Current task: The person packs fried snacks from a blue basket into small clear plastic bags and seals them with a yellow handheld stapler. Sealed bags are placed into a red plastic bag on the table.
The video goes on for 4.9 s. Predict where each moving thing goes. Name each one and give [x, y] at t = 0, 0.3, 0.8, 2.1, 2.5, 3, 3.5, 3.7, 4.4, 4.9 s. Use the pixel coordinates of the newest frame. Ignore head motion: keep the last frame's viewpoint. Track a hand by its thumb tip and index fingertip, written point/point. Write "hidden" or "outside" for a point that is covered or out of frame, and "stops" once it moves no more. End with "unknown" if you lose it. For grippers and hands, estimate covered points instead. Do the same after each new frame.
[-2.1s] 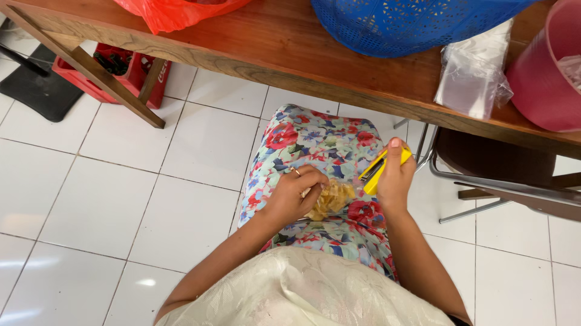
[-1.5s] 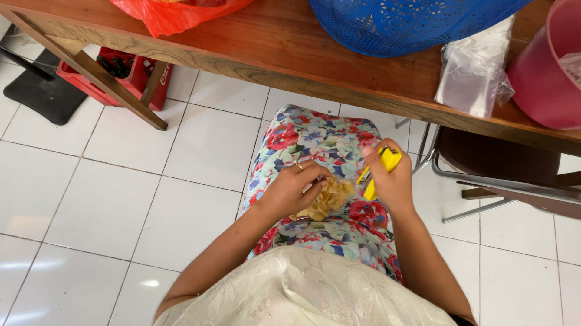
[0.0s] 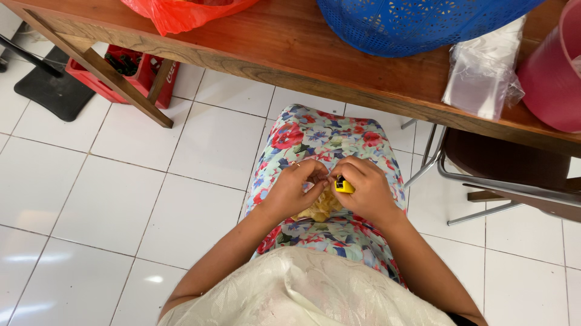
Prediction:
yellow handheld stapler: [343, 185] [334, 192] [363, 180] [354, 173] [353, 173] [355, 171] [408, 145] [393, 144] [404, 144] [435, 56]
clear bag filled with snacks: [321, 203] [318, 205] [324, 198] [338, 203] [334, 202] [336, 202] [321, 160] [291, 108] outside outside
left hand: [325, 183]/[324, 175] [321, 179]/[319, 173] [318, 179]/[318, 174] [335, 193]/[327, 185] [344, 204]/[333, 188] [344, 202]/[336, 190] [326, 176]/[319, 142] [297, 123]/[279, 81] outside outside
right hand: [331, 181]/[335, 175] [328, 184]/[331, 179] [349, 174]/[352, 166] [359, 145]/[353, 154] [358, 144]/[352, 151] [350, 143]/[350, 156] [443, 113]/[426, 122] [418, 113]/[407, 119] [417, 127]/[409, 131] [371, 109]/[377, 82]

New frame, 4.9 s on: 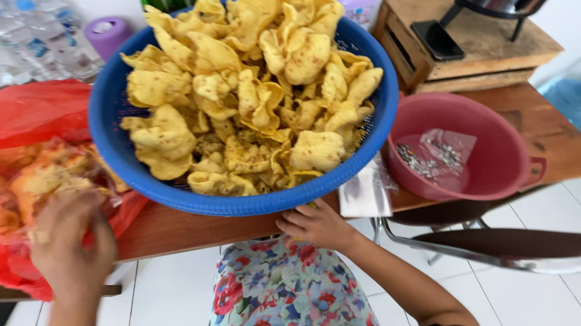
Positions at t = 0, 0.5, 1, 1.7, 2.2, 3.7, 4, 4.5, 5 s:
small clear plastic bag: [364, 190] [364, 190] [364, 190] [363, 256] [347, 261] [293, 277] [288, 295] [274, 277] [263, 272]
folded yellow fried snack: [317, 150] [317, 150] [317, 150] [317, 150] [317, 150] [317, 150] [317, 150] [315, 144] [327, 115]
left hand: [92, 217]/[99, 210] [305, 255]/[310, 240] [288, 245]/[292, 237] [368, 277]/[358, 221] [335, 252]/[327, 218] [286, 320]/[294, 231] [292, 316]/[316, 272] [282, 303]/[283, 249] [268, 302]/[268, 249]
right hand: [288, 242]/[280, 222] [314, 240]/[302, 211] [359, 215]/[355, 207] [391, 249]/[389, 234] [351, 240]/[354, 233] [331, 294]/[313, 292] [324, 308]/[327, 289] [323, 168]/[300, 126] [332, 98]/[321, 88]

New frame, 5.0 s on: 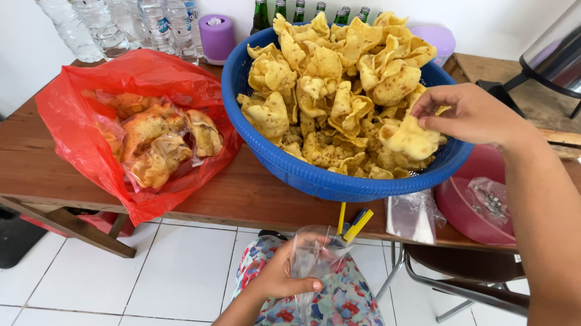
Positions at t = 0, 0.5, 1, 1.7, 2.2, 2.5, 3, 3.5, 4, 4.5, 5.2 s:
small clear plastic bag: [315, 260] [321, 254] [327, 260] [332, 252] [327, 269] [310, 294] [314, 315] [321, 312] [301, 315] [293, 279] [317, 294]
folded yellow fried snack: [410, 139] [388, 210] [346, 255] [337, 249] [326, 271] [324, 289] [320, 316] [317, 314] [296, 321] [287, 281] [306, 303]
left hand: [320, 287]/[325, 240] [324, 284]/[318, 228] [336, 288]/[329, 228] [344, 273]/[322, 221] [342, 286]/[321, 230] [289, 267]/[278, 234] [300, 293]/[313, 282] [314, 287]/[324, 277] [307, 276]/[318, 270] [262, 289]/[264, 266] [290, 291]/[295, 289]
right hand: [422, 125]/[412, 115] [403, 184]/[388, 184] [357, 248]/[337, 238] [351, 252]/[329, 236] [351, 283]/[333, 253] [345, 293]/[334, 276] [344, 310]/[331, 300] [333, 308]/[330, 295] [312, 304]/[309, 303] [325, 287]/[318, 269] outside/[323, 304]

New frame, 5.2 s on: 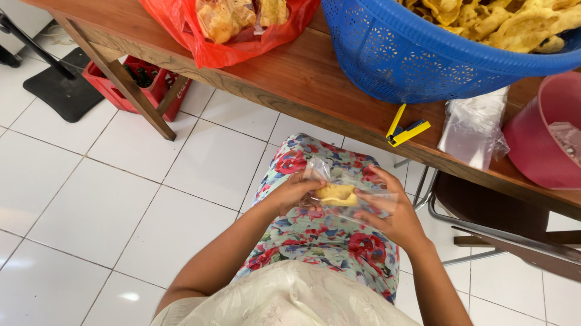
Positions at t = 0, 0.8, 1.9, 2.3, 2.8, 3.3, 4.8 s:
small clear plastic bag: [347, 193] [334, 231] [353, 179] [367, 183] [349, 188] [358, 190] [331, 168]
folded yellow fried snack: [337, 195] [331, 229] [343, 191] [354, 196] [337, 189] [340, 193] [319, 151]
left hand: [322, 183]/[325, 185] [337, 207]/[338, 207] [334, 164]/[335, 168] [342, 175]/[339, 166] [327, 173]/[337, 177] [335, 180]/[341, 168] [321, 150]/[329, 144]
right hand: [356, 218]/[356, 195] [351, 221]/[347, 213] [356, 193]/[359, 170] [362, 185]/[368, 179] [351, 210]/[351, 189] [362, 200]/[366, 194] [325, 202]/[327, 176]

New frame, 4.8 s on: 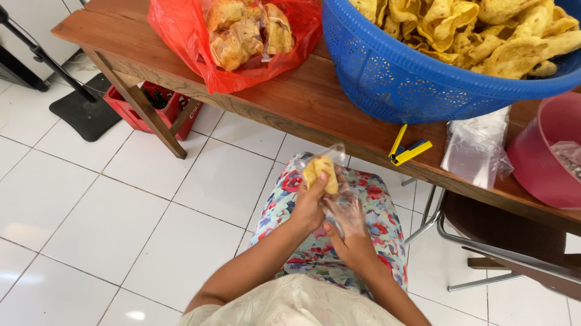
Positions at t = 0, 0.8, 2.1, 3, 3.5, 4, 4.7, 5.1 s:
small clear plastic bag: [332, 190] [304, 157] [314, 147] [311, 139] [311, 139] [317, 135] [318, 136] [331, 122]
folded yellow fried snack: [320, 173] [285, 141] [296, 129] [293, 126] [292, 126] [298, 123] [299, 123] [314, 111]
flat yellow fried snack: hidden hidden hidden hidden [426, 27] [426, 27] [426, 36] [437, 37]
left hand: [322, 173]/[330, 166] [281, 135]/[289, 126] [279, 122]/[291, 112] [281, 126]/[293, 115] [279, 125]/[292, 113] [287, 123]/[297, 112] [287, 124]/[298, 113] [304, 115]/[303, 96]
right hand: [326, 224]/[328, 199] [535, 99]/[549, 73] outside outside [462, 52]/[433, 41] [441, 63]/[430, 52] [444, 36]/[451, 36] [455, 30]/[462, 27]

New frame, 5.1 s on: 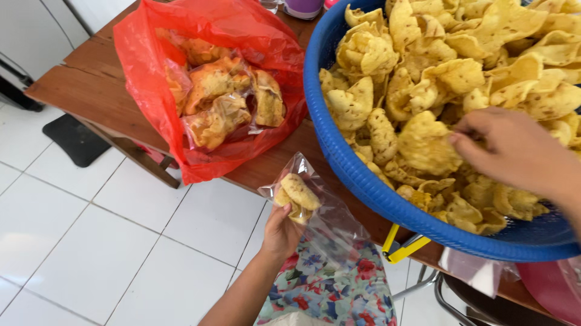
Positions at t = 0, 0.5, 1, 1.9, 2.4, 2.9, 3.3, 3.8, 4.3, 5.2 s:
small clear plastic bag: [315, 210] [292, 234] [291, 236] [292, 235] [300, 232] [301, 242] [289, 270] [295, 291] [291, 289] [331, 308]
folded yellow fried snack: [297, 197] [275, 218] [272, 217] [273, 217] [280, 217] [280, 232] [276, 256] [278, 273] [280, 275] [330, 305]
curled yellow fried snack: [517, 201] [517, 201] [517, 201] [569, 142] [524, 162] [506, 270] [359, 291] [355, 308] [361, 312] [444, 174]
flat yellow fried snack: [428, 143] [404, 157] [404, 157] [404, 157] [404, 157] [404, 157] hidden hidden hidden hidden
left hand: [285, 207]/[286, 176] [263, 223]/[274, 204] [257, 225]/[267, 199] [259, 222]/[271, 196] [268, 221]/[280, 201] [282, 240]/[269, 200] [279, 261]/[260, 236] outside/[312, 295] outside/[310, 303] [321, 291]/[311, 285]
right hand: [449, 137]/[456, 129] [478, 178]/[464, 164] [525, 198]/[504, 169] outside [541, 150]/[526, 131] [542, 241]/[515, 189] [410, 294]/[362, 277] [374, 312]/[359, 294] [385, 313]/[359, 308] outside

